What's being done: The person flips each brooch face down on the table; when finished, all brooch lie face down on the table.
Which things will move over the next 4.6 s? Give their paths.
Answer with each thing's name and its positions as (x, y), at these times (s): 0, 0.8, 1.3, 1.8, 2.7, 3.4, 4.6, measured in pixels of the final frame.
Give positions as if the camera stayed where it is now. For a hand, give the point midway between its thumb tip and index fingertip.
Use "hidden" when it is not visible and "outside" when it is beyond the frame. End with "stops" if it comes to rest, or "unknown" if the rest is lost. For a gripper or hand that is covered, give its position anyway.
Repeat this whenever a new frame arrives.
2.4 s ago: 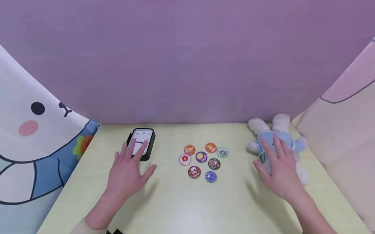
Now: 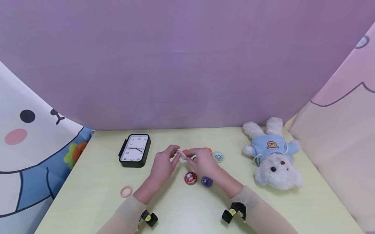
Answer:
white brooch with red flower: (181, 154) (181, 155) (180, 160) (179, 166) (178, 168) stops
dark red cartoon brooch: (190, 178) (190, 178) (190, 178) (190, 178) (190, 178) (190, 179) (190, 162)
left hand: (179, 152) (179, 156) (177, 162) (177, 168) (180, 171) (188, 182) (186, 163)
right hand: (183, 157) (182, 155) (181, 162) (179, 167) (189, 166) (193, 181) (194, 166)

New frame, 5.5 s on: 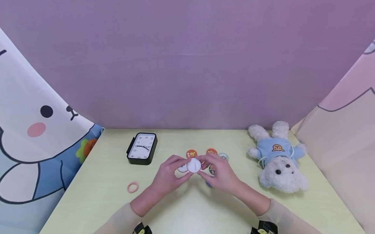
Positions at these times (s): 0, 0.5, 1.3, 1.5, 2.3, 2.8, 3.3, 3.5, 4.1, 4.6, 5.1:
dark red cartoon brooch: (194, 166) (194, 169) (192, 176) (192, 177) (192, 178) (195, 180) (195, 180) (195, 180) (195, 180) (195, 180) hidden
blue cartoon brooch: (209, 183) (209, 183) (209, 183) (209, 183) (209, 183) (209, 183) (211, 182) (212, 182) (212, 177) (211, 168) (211, 166)
left hand: (190, 167) (190, 171) (190, 178) (190, 179) (190, 180) (203, 178) (209, 183) (209, 184) (210, 179) (206, 169) (207, 166)
right hand: (195, 167) (195, 171) (193, 178) (192, 179) (196, 176) (210, 172) (214, 181) (214, 183) (214, 176) (214, 169) (214, 165)

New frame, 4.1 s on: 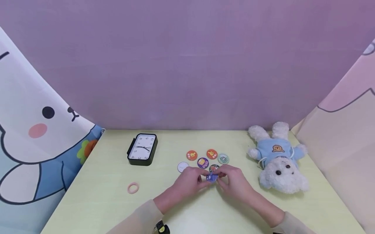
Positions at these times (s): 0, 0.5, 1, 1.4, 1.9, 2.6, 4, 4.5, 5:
blue cartoon brooch: (212, 177) (211, 168) (211, 166) (211, 167) (210, 171) (210, 179) (209, 186) stops
left hand: (210, 179) (206, 170) (207, 167) (208, 168) (206, 173) (208, 181) (210, 179) (210, 173) (208, 172)
right hand: (214, 177) (214, 169) (214, 166) (213, 168) (212, 173) (211, 181) (215, 178) (218, 172) (216, 173)

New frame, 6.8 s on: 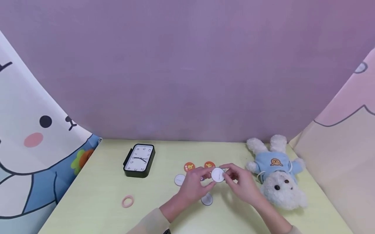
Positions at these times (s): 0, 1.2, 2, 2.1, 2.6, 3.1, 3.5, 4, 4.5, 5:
dark green cartoon brooch: (218, 175) (216, 185) (215, 189) stops
purple brooch with yellow figure: (201, 173) (201, 173) (201, 173) (201, 173) (201, 173) (200, 175) (202, 176) (206, 169) (206, 162) (206, 161)
left hand: (214, 176) (213, 190) (208, 186) (205, 183) (196, 178) (197, 178) (199, 177) (202, 170) (201, 162) (201, 161)
right hand: (220, 172) (217, 187) (217, 186) (217, 184) (209, 179) (204, 177) (204, 177) (208, 169) (209, 164) (209, 161)

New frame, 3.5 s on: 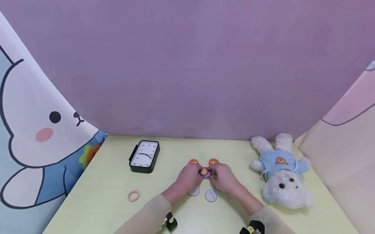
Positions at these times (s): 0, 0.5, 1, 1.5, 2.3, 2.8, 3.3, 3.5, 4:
purple brooch with yellow figure: (206, 173) (210, 166) (211, 159) (210, 158) (208, 165) (206, 171) (206, 174) stops
left hand: (203, 174) (206, 167) (205, 160) (205, 158) (205, 166) (204, 173) (203, 175) stops
right hand: (208, 175) (212, 167) (214, 161) (213, 159) (210, 166) (208, 173) (207, 175) stops

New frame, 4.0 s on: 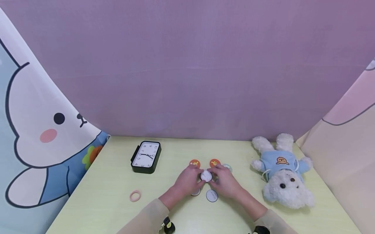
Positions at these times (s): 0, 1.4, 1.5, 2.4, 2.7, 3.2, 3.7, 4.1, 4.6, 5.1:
orange cartoon brooch: (195, 164) (195, 164) (195, 165) (195, 165) (196, 165) (198, 160) (200, 157) stops
left hand: (203, 178) (197, 170) (196, 167) (193, 166) (195, 166) (196, 160) (196, 156) (196, 155) (198, 158) (198, 160)
right hand: (207, 178) (207, 171) (206, 169) (197, 167) (198, 167) (202, 160) (205, 159) (206, 159) (206, 155) (204, 159)

